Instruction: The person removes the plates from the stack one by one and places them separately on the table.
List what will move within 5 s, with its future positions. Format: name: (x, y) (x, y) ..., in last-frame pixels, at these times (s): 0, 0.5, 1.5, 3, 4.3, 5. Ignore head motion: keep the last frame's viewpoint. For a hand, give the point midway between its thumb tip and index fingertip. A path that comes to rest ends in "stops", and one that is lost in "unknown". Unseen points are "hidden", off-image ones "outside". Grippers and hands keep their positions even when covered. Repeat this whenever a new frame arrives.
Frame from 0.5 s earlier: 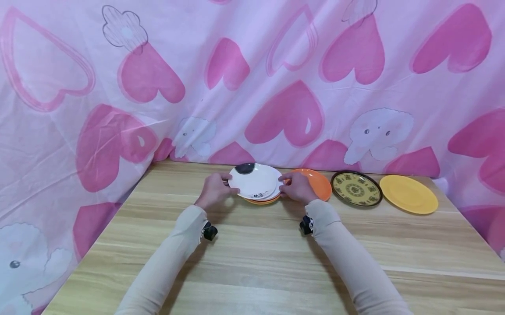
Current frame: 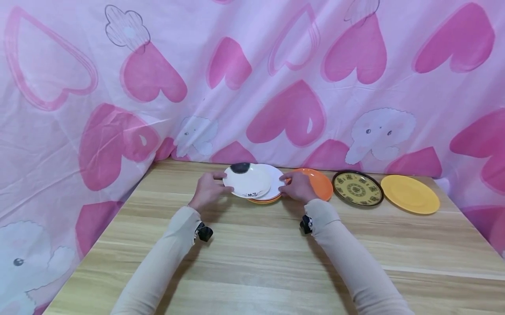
white plate with black patch: (246, 180) (237, 179) (193, 175) (173, 174) stops
left hand: (230, 183) (218, 184) (176, 184) (158, 185) (157, 173) (200, 169)

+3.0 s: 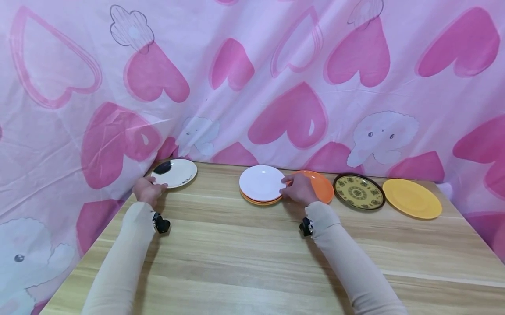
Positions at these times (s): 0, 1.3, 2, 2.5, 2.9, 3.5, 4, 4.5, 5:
plain white plate: (262, 183) (262, 183) (262, 183) (262, 183) (262, 183) (256, 184) (252, 184) (240, 179) (222, 171)
left hand: (159, 185) (158, 172) (201, 169) (222, 176) (236, 181) (239, 184) (234, 184) (222, 181) (205, 177)

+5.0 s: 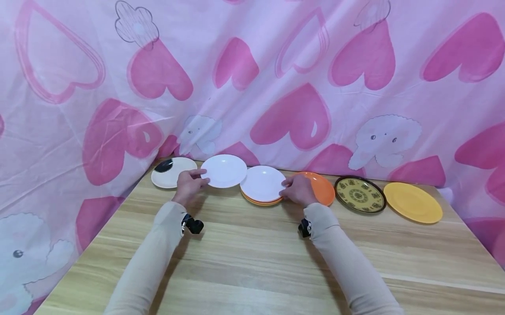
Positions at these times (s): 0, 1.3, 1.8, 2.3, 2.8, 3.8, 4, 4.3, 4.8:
plain white plate: (263, 184) (263, 184) (263, 184) (263, 184) (263, 184) (256, 184) (256, 184) (253, 185) (242, 187)
left hand: (207, 176) (202, 184) (198, 181) (204, 177) (228, 182) (238, 181) (239, 184) (235, 185) (223, 188)

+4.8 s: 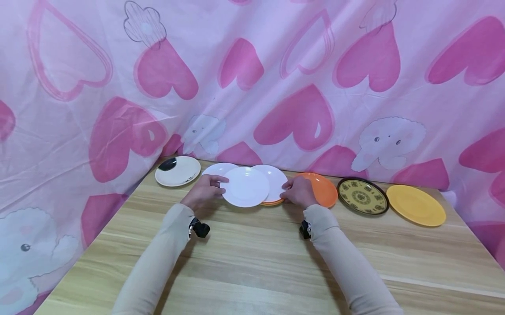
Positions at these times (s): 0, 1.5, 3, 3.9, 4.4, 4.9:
plain white plate: (245, 186) (218, 197) (177, 207) (161, 209) stops
left hand: (226, 188) (198, 197) (156, 211) (136, 215) (130, 213) (129, 212)

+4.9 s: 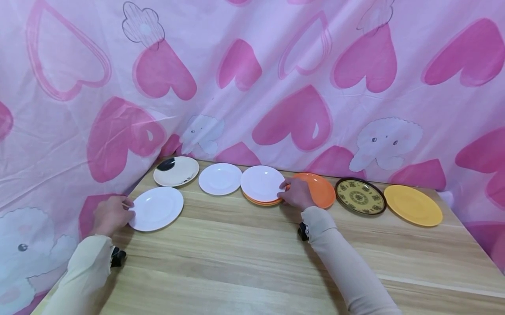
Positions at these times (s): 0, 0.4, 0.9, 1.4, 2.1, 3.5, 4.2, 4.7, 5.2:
plain white plate: (263, 184) (263, 184) (263, 184) (263, 184) (263, 184) (260, 183) (246, 186) (237, 193) (217, 210)
left hand: (127, 212) (125, 200) (167, 187) (211, 183) (237, 183) (243, 183) (228, 184) (216, 190) (198, 202)

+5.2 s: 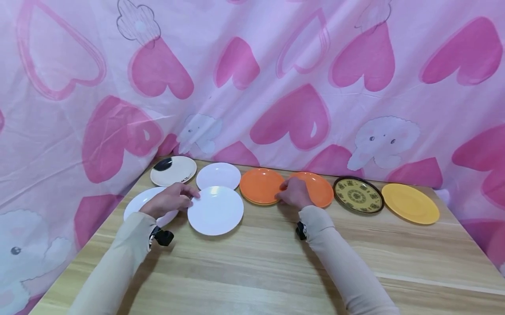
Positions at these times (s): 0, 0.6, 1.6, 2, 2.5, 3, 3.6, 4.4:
plain white plate: (215, 210) (206, 223) stops
orange plate: (262, 186) (262, 186) (262, 186) (262, 186) (262, 186) (262, 186) (254, 188) (242, 193)
left hand: (195, 202) (187, 211) (184, 205) (195, 196) (227, 192) (240, 186) (241, 190) (233, 191)

